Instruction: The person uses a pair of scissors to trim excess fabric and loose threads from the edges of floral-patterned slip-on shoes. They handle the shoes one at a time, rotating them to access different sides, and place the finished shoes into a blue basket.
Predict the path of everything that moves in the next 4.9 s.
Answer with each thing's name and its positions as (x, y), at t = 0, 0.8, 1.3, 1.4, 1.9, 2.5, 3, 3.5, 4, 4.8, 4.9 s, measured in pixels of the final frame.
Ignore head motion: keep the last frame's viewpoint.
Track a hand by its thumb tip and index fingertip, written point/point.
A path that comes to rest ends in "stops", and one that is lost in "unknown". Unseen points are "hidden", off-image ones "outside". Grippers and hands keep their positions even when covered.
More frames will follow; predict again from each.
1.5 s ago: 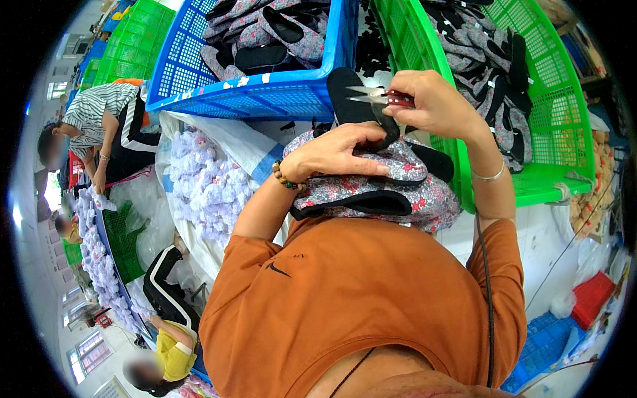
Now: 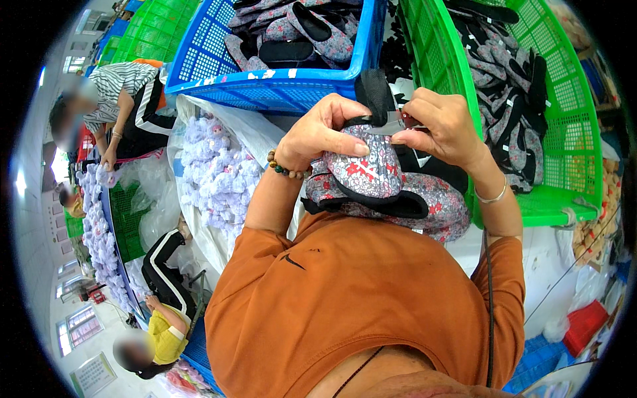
red-handled scissors: (403, 117) (396, 121) (397, 120) (396, 121) (396, 114) (395, 119) (393, 117) (400, 87) (395, 113) (398, 96) (398, 100)
floral slip-on shoe with black sole: (364, 165) (361, 161) (362, 160) (361, 160) (362, 154) (363, 154) (359, 153) (361, 148) (366, 146) (364, 140) (364, 140)
left hand: (367, 152)/(373, 141) (361, 151)/(372, 138) (364, 150)/(373, 137) (365, 150)/(373, 138) (372, 146)/(372, 137) (367, 146)/(370, 136) (368, 143)/(368, 137) (372, 141)/(379, 132) (383, 139)/(374, 132) (379, 131)/(371, 123) (380, 130)/(372, 122)
right hand: (393, 141)/(412, 120) (391, 136)/(416, 113) (394, 138)/(412, 110) (393, 139)/(411, 112) (396, 128)/(421, 111) (391, 135)/(415, 117) (391, 132)/(417, 117) (400, 102)/(426, 100) (399, 128)/(424, 114) (398, 109)/(427, 105) (398, 112)/(426, 106)

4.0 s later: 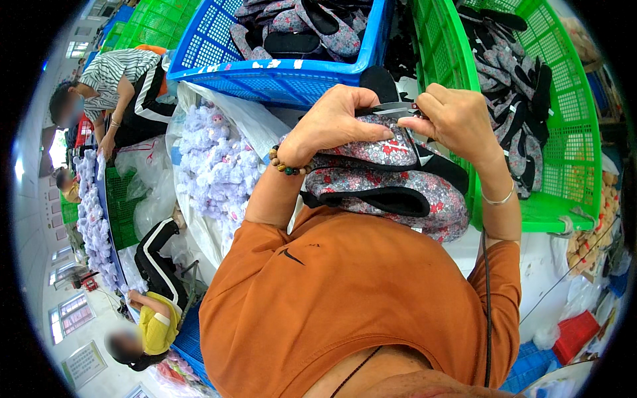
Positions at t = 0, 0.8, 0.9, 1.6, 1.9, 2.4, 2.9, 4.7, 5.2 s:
red-handled scissors: (402, 110) (406, 93) (406, 97) (416, 91) (408, 87) (406, 98) (419, 92) (440, 89) (420, 92)
floral slip-on shoe with black sole: (370, 141) (369, 136) (369, 136) (367, 133) (379, 129) (381, 128) (364, 112) (384, 94) (371, 128)
left hand: (388, 135)/(380, 128) (385, 127)/(377, 119) (386, 126)/(378, 118) (383, 125)/(377, 116) (379, 132)/(375, 120) (375, 133)/(378, 116) (365, 96)/(364, 87) (375, 126)/(379, 78) (374, 133)/(377, 123)
right hand: (405, 125)/(431, 113) (406, 106)/(435, 104) (405, 110)/(434, 105) (408, 96)/(435, 98) (406, 99)/(433, 101) (404, 115)/(426, 104) (401, 126)/(406, 87) (410, 99)/(413, 75) (411, 98)/(422, 87)

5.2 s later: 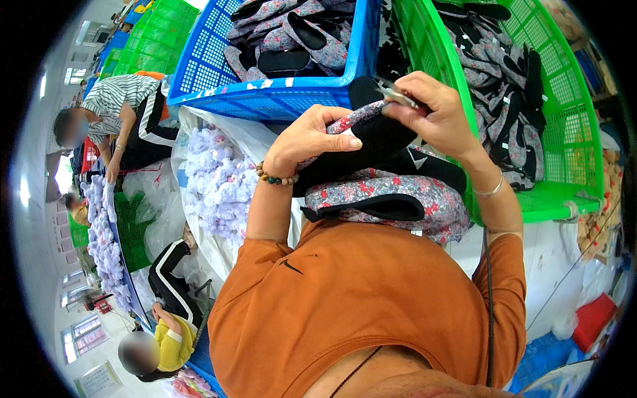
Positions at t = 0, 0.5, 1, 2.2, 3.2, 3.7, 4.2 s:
red-handled scissors: (400, 98) (391, 98) (403, 95) (449, 52) (423, 71) (425, 65) (426, 64)
floral slip-on shoe with black sole: (358, 137) (358, 142) (334, 129) (364, 107) (350, 103) (345, 101) (348, 95)
left hand: (361, 142)/(365, 132) (359, 112)/(366, 122) (310, 99)/(325, 97) (328, 107)/(345, 102) (314, 113)/(330, 106) (313, 113)/(324, 104) (313, 111)/(324, 104)
right hand: (392, 104)/(401, 93) (394, 106)/(400, 94) (388, 103)/(400, 99) (429, 55)/(439, 75) (411, 72)/(409, 83) (404, 77)/(406, 74) (407, 76)/(409, 75)

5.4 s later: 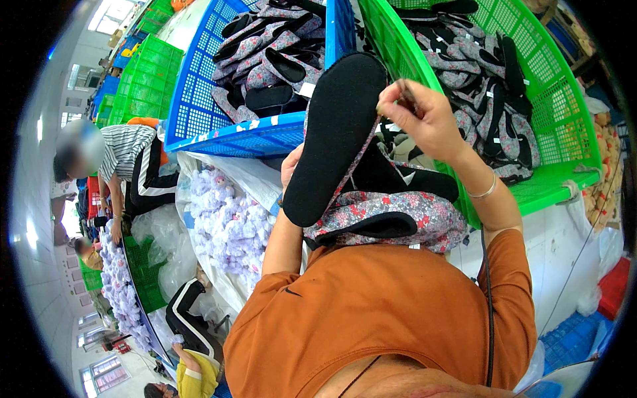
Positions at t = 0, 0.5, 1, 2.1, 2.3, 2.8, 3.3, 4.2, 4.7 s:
red-handled scissors: (406, 95) (382, 95) (380, 96) (406, 73) (381, 99) (372, 106) (370, 117) (375, 111) (371, 117)
floral slip-on shoe with black sole: (333, 135) (321, 134) (321, 135) (322, 123) (314, 118) (345, 115) (340, 118) (344, 123) (348, 130)
left hand: (304, 149)/(319, 140) (300, 151)/(311, 141) (308, 153)/(315, 143) (293, 147)/(307, 127) (339, 153)/(324, 118) (359, 155)/(359, 144) (330, 148)/(311, 125) (317, 149)/(317, 140) (325, 168)/(324, 163)
right hand: (383, 118)/(380, 113) (383, 119)/(397, 95) (377, 112)/(394, 89) (409, 81)/(403, 88) (381, 108)/(379, 110) (365, 123)/(373, 130) (360, 131)/(366, 137) (364, 124)/(375, 131) (370, 128)/(383, 123)

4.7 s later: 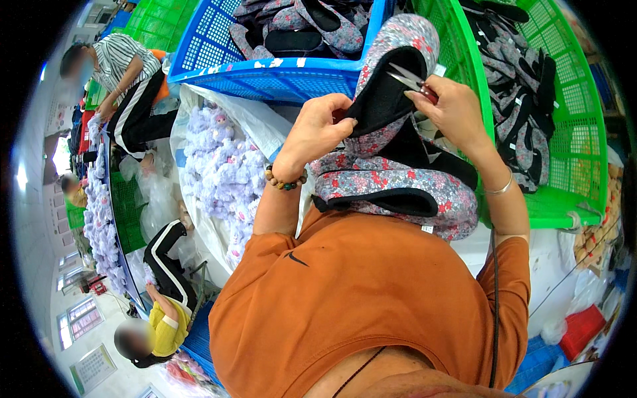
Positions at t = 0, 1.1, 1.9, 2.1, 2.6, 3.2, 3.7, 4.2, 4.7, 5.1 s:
red-handled scissors: (416, 84) (422, 74) (477, 58) (465, 66) (468, 60) (458, 61) (452, 68) (449, 58) stops
floral slip-on shoe with black sole: (388, 90) (409, 115) (445, 93) (428, 87) (424, 97) (415, 93) (411, 90) (419, 89) stops
left hand: (352, 124)/(351, 118) (370, 95)/(359, 75) (416, 54)/(432, 42) (411, 47)/(424, 40) (408, 61)/(419, 57) (388, 56)/(407, 48) (399, 54)/(410, 37) (403, 51)/(411, 34) stops
right hand: (413, 94)/(428, 94) (415, 88)/(426, 84) (465, 65)/(471, 43) (454, 71)/(456, 50) (450, 62)/(448, 76) (436, 83)/(433, 60) (432, 74)/(438, 58) (445, 72)/(466, 62) (440, 74)/(463, 72) (442, 74)/(466, 71)

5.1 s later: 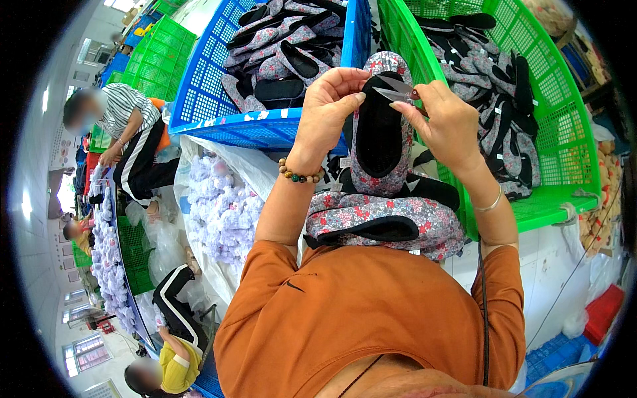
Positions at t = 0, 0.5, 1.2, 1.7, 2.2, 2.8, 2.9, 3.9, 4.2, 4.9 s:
red-handled scissors: (402, 93) (402, 94) (412, 98) (439, 98) (415, 110) (386, 119) (385, 118) (389, 125) (395, 105) (385, 108)
floral slip-on shoe with black sole: (382, 126) (384, 127) (381, 126) (391, 100) (403, 147) (394, 163) (393, 163) (388, 165) (386, 161) (384, 160)
left hand: (363, 95)/(367, 74) (372, 97)/(371, 72) (359, 95)/(361, 72) (360, 106)/(376, 72) (363, 126)/(367, 116) (354, 143)/(365, 139) (353, 142)/(364, 138) (348, 148)/(359, 142) (338, 144)/(349, 135) (335, 140)/(344, 132)
right hand: (398, 107)/(421, 99) (399, 107)/(423, 107) (389, 105)/(410, 94) (416, 100)/(413, 85) (400, 118)/(400, 112) (382, 135)/(383, 134) (382, 136)/(383, 134) (390, 139)/(404, 121) (390, 128)/(409, 112) (378, 132)/(379, 126)

